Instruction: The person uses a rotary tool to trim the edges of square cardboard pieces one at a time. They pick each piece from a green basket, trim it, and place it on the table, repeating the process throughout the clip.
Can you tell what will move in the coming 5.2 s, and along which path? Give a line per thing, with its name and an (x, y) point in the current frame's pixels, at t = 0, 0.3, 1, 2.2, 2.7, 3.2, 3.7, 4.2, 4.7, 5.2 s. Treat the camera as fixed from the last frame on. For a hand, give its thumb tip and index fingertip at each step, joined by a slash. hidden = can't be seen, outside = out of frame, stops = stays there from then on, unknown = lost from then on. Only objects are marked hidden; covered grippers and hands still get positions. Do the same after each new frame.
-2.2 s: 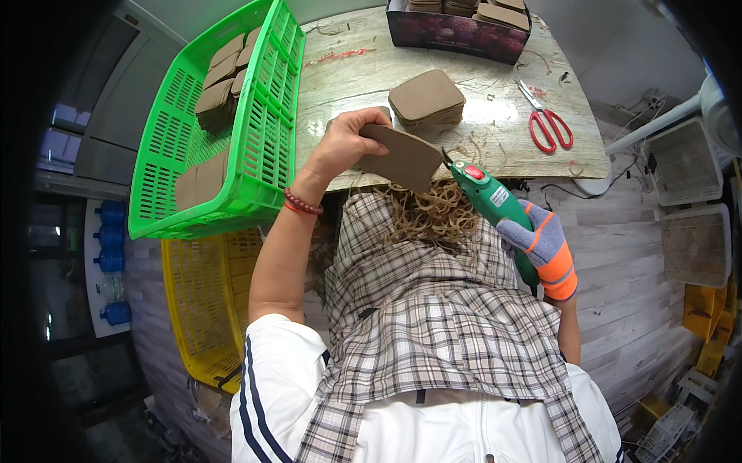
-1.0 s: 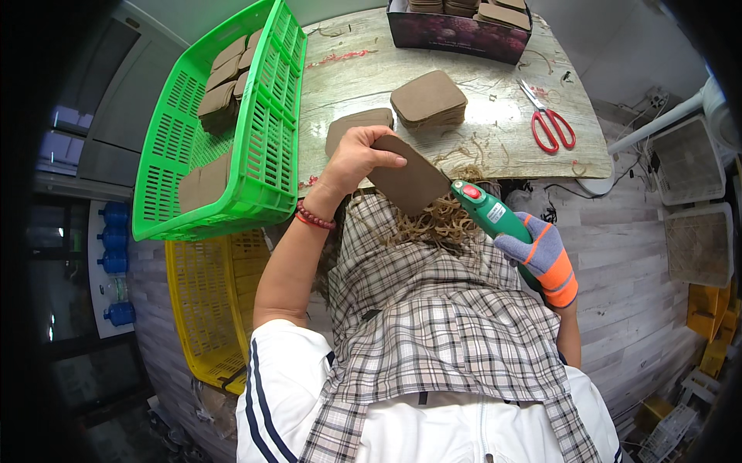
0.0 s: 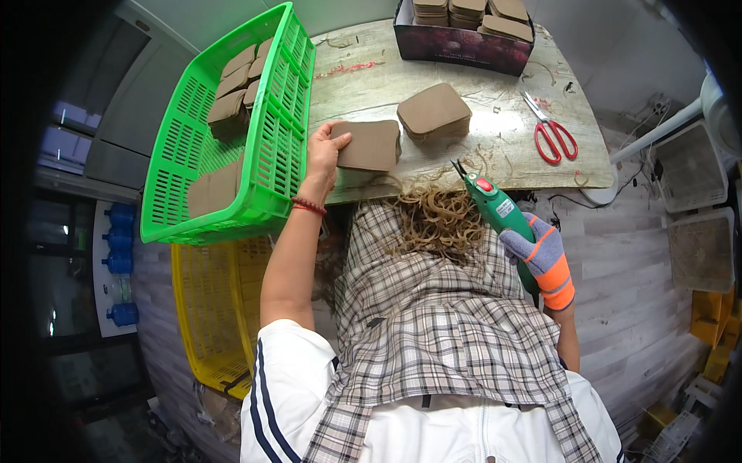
green electric cutter: (501, 210) (505, 208) (512, 205) (531, 194) (508, 208) (504, 210) (489, 219) (486, 220) (505, 209) (510, 206)
brown cardboard piece: (434, 108) (434, 108) (443, 101) (465, 159) (433, 163) (422, 181) (405, 178) (430, 215) (372, 142) (366, 143)
left hand: (352, 136)/(351, 123) (418, 116)/(404, 94) (432, 114)/(418, 104) (458, 171)/(457, 154) (418, 170)/(427, 153) (410, 175)/(411, 161) (402, 164)/(401, 154) (434, 207)/(441, 193) (357, 135)/(343, 108) (431, 116)/(419, 96)
right hand: (502, 236)/(504, 224) (506, 229)/(510, 220) (511, 227)/(516, 219) (531, 216)/(528, 213) (507, 235)/(511, 218) (504, 235)/(506, 223) (496, 246)/(496, 235) (489, 248)/(491, 232) (506, 233)/(508, 222) (509, 228)/(512, 220)

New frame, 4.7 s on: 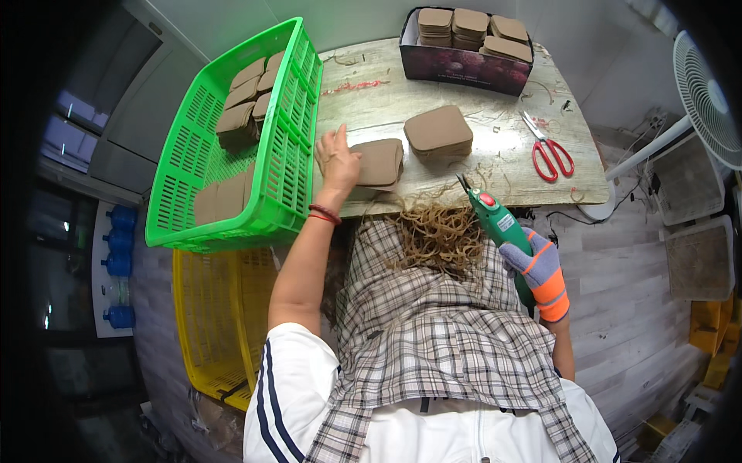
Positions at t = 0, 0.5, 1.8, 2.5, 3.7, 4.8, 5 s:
green electric cutter: (501, 226) (506, 223) (530, 204) (509, 220) (490, 230) (505, 221) (510, 220)
brown cardboard piece: (437, 127) (442, 126) (474, 176) (442, 185) (429, 214) (373, 161) (373, 161)
left hand: (358, 153)/(345, 127) (429, 136)/(419, 115) (473, 189)/(470, 172) (425, 192)/(434, 175) (433, 200)/(437, 188) (428, 137)/(418, 116) (434, 130)/(421, 119)
right hand: (501, 248)/(504, 237) (505, 244)/(508, 236) (526, 224)/(526, 220) (507, 244)/(511, 231) (492, 256)/(494, 244) (505, 243)/(508, 234) (509, 240)/(512, 233)

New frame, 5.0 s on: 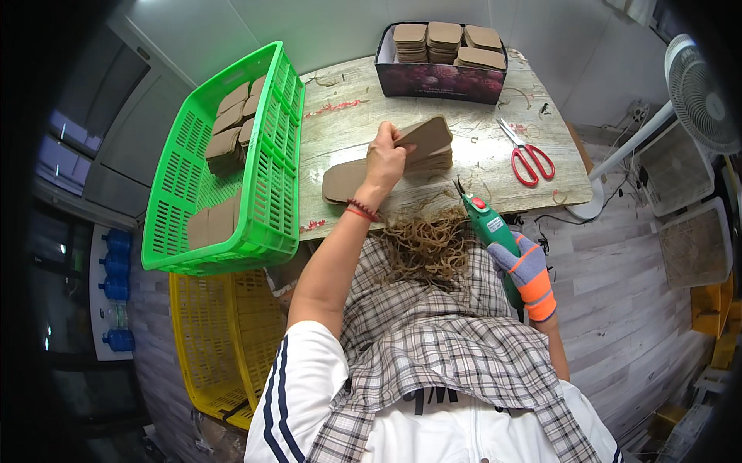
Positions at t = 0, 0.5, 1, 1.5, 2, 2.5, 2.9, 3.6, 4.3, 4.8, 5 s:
green electric cutter: (492, 228) (499, 218) (507, 213) (497, 229) (484, 231) (473, 241) (469, 245) (486, 233) (494, 227) (497, 219) (498, 219)
brown cardboard piece: (422, 138) (423, 143) (449, 179) (419, 186) (411, 219) (382, 207) (400, 228) (353, 181) stops
brown cardboard piece: hidden hidden (416, 139) (416, 139) (416, 139) (416, 139) (416, 139) (416, 139) (418, 128) (422, 144) (433, 149)
left hand: (413, 146)/(400, 136) (434, 160)/(419, 141) (456, 193)/(447, 174) (405, 198)/(412, 173) (402, 223)/(411, 203) (379, 192)/(377, 180) (404, 215)/(407, 202) (334, 172)/(326, 152) (405, 136)/(395, 130) (428, 160)/(416, 145) (439, 167)/(429, 152)
right hand: (491, 248)/(494, 241) (495, 240)/(501, 236) (505, 231)/(507, 230) (496, 253)/(500, 239) (484, 256)/(486, 244) (476, 266)/(477, 256) (473, 271)/(476, 257) (486, 255)/(488, 246) (492, 247)/(495, 240) (496, 241)/(498, 236) (495, 241)/(499, 236)

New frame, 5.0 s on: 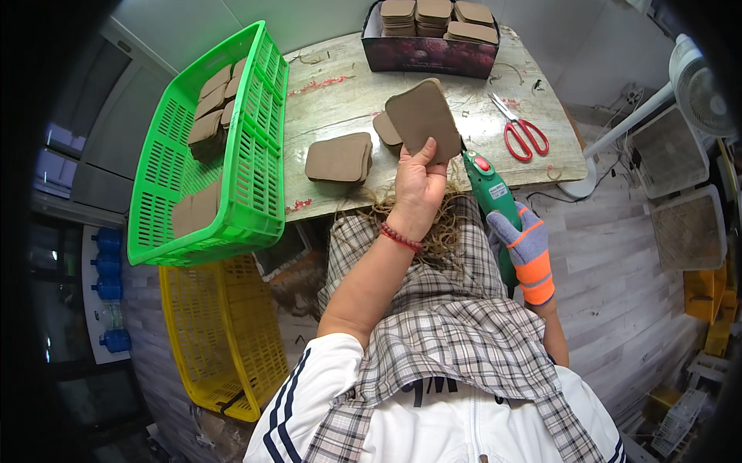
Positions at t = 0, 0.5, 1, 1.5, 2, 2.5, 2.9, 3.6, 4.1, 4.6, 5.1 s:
green electric cutter: (493, 193) (507, 188) (488, 204) (481, 207) (467, 218) (463, 218) (472, 215) (486, 205) (495, 195) (502, 190) (496, 200)
brown cardboard piece: (423, 122) (446, 161) (410, 165) (405, 192) (379, 180) (397, 213) (336, 158) stops
brown cardboard piece: (391, 125) (391, 125) (391, 125) (391, 125) (391, 125) (391, 125) (391, 125) (415, 116) (409, 106) (441, 143) (414, 158)
left hand: (430, 140)/(419, 125) (443, 176)/(436, 157) (395, 176)/(403, 154) (392, 195)/(401, 180) (379, 169)/(377, 156) (407, 202)/(414, 184) (334, 156)/(332, 137) (402, 129)/(390, 111) (418, 127)/(404, 111) (445, 161)/(439, 145) (403, 174)/(405, 150)
right hand: (491, 216)/(494, 211) (506, 210)/(507, 211) (487, 230)/(491, 216) (483, 232)/(485, 221) (472, 245)/(474, 233) (467, 244)/(470, 230) (474, 240)/(476, 226) (486, 227)/(489, 219) (492, 218)/(498, 211) (500, 211)/(501, 209) (496, 225)/(498, 218)

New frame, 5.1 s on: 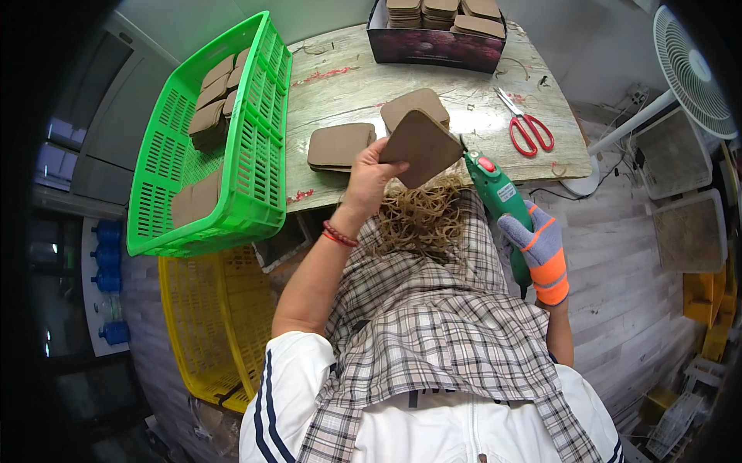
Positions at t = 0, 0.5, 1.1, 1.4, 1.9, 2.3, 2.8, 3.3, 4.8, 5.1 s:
green electric cutter: (502, 194) (487, 200) (477, 206) (469, 210) (465, 211) (483, 204) (490, 200) (498, 196) (512, 186) (500, 195)
brown cardboard piece: (421, 148) (417, 177) (387, 164) (395, 177) (406, 206) (340, 143) stops
brown cardboard piece: (412, 105) (412, 105) (412, 105) (412, 105) (412, 105) (412, 105) (428, 109) (430, 121) (451, 158) (421, 156)
left hand: (407, 165)/(410, 141) (401, 188)/(412, 167) (377, 152)/(376, 137) (393, 166)/(395, 152) (405, 187)/(413, 165) (348, 129)/(336, 101) (410, 122)/(401, 103) (422, 139)/(416, 122) (449, 172)/(444, 152) (409, 170)/(413, 147)
right hand: (501, 219)/(503, 212) (486, 226)/(490, 213) (479, 235)/(481, 221) (474, 236)/(478, 226) (467, 237)/(471, 221) (484, 227)/(488, 216) (490, 221)/(493, 214) (498, 216)/(500, 213) (510, 206)/(510, 205) (502, 220)/(502, 214)

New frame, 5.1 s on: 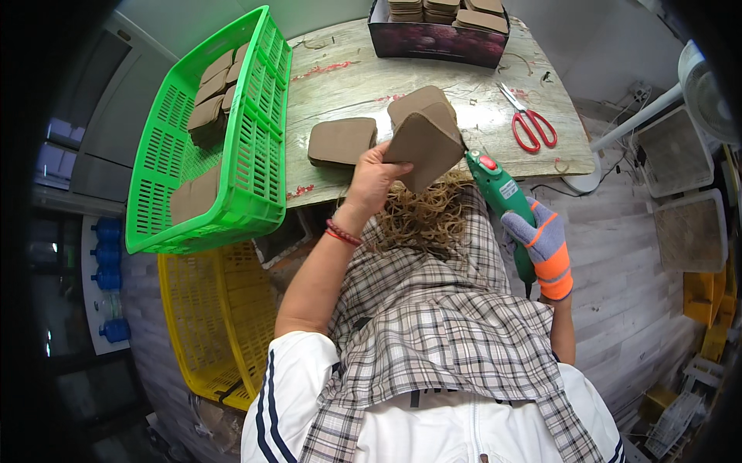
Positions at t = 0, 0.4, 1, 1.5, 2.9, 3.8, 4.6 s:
green electric cutter: (503, 191) (488, 201) (482, 200) (465, 212) (505, 193) (505, 180) (480, 197)
brown cardboard piece: (423, 150) (412, 167) (390, 171) (388, 180) (338, 139) stops
brown cardboard piece: (434, 119) (434, 119) (434, 119) (434, 119) (444, 142) (442, 124) (398, 164)
left hand: (410, 165)/(414, 142) (396, 176)/(407, 156) (378, 166)/(373, 151) (385, 168)/(383, 157) (428, 149)/(422, 139) (447, 138)/(437, 122) (390, 175)/(397, 152)
right hand: (505, 216)/(505, 210) (489, 226)/(492, 212) (484, 227)/(484, 216) (470, 238)/(472, 223) (505, 213)/(508, 211) (502, 203)/(506, 199) (479, 225)/(486, 208)

